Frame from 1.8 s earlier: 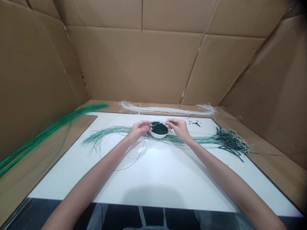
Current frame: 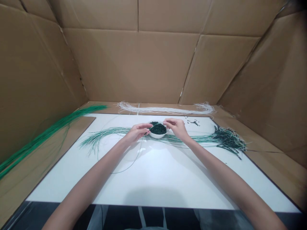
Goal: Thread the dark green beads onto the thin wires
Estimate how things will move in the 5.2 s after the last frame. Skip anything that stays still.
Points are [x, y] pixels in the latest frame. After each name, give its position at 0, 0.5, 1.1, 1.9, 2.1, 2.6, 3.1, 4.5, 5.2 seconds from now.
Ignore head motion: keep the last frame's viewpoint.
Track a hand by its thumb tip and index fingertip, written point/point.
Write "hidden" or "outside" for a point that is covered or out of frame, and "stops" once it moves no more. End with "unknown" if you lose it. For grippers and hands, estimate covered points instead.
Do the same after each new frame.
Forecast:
left hand: [149, 131]/[151, 126] [151, 135]/[155, 130] [147, 124]/[152, 130] [143, 123]/[146, 129] [141, 122]/[142, 128] [152, 126]/[154, 127] [151, 129]/[153, 129] [154, 131]/[156, 131] [154, 131]/[156, 131]
right hand: [165, 123]/[164, 124] [164, 124]/[163, 125] [164, 124]/[163, 125] [162, 125]/[161, 127] [158, 127]/[158, 129] [158, 126]/[158, 125] [160, 128]/[158, 126] [160, 128]/[158, 126] [159, 130]/[158, 127]

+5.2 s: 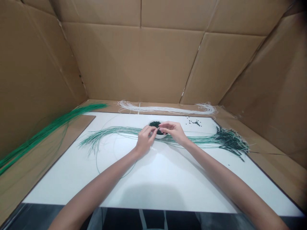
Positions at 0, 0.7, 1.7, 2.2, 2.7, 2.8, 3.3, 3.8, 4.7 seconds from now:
left hand: [156, 131]/[158, 131] [156, 132]/[158, 130] [149, 128]/[151, 127] [153, 130]/[154, 132] [155, 132]/[156, 133] stops

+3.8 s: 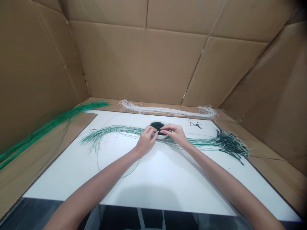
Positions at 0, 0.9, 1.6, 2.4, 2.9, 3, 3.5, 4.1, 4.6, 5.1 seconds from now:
right hand: [162, 131]/[161, 130] [162, 132]/[161, 131] [161, 133]/[159, 133] [162, 133]/[161, 134] [162, 133]/[160, 133] [162, 133]/[160, 134] [162, 132]/[160, 134] [162, 132]/[159, 135] [162, 132]/[161, 134] [189, 127]/[186, 126]

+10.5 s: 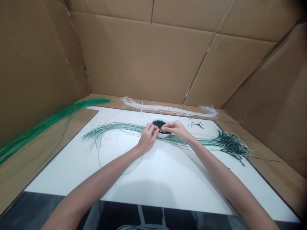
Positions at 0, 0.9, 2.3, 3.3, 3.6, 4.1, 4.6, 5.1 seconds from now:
left hand: [158, 130]/[159, 131] [158, 130]/[159, 132] [156, 131]/[158, 130] [154, 127]/[156, 128] [152, 130]/[156, 128] [152, 132]/[156, 127] [151, 134]/[157, 127] [155, 128]/[156, 128]
right hand: [163, 130]/[161, 130] [162, 130]/[160, 132] [166, 128]/[164, 130] [167, 125]/[165, 127] stops

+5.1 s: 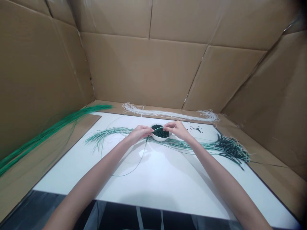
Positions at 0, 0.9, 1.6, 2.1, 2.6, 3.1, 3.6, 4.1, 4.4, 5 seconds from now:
thin green wire with beads: [119, 176] [118, 179] [118, 177] [120, 171] [123, 168] stops
left hand: [153, 132]/[154, 132] [156, 130]/[156, 134] [155, 130]/[155, 133] [153, 129]/[157, 127] [154, 135]/[160, 130] [154, 133]/[160, 130] [153, 135]/[159, 131] [153, 134]/[158, 130] [153, 133]/[155, 129] [152, 133]/[155, 129]
right hand: [165, 128]/[163, 131] [161, 130]/[158, 133] [162, 128]/[160, 129] [167, 120]/[166, 124] [172, 117]/[171, 120] stops

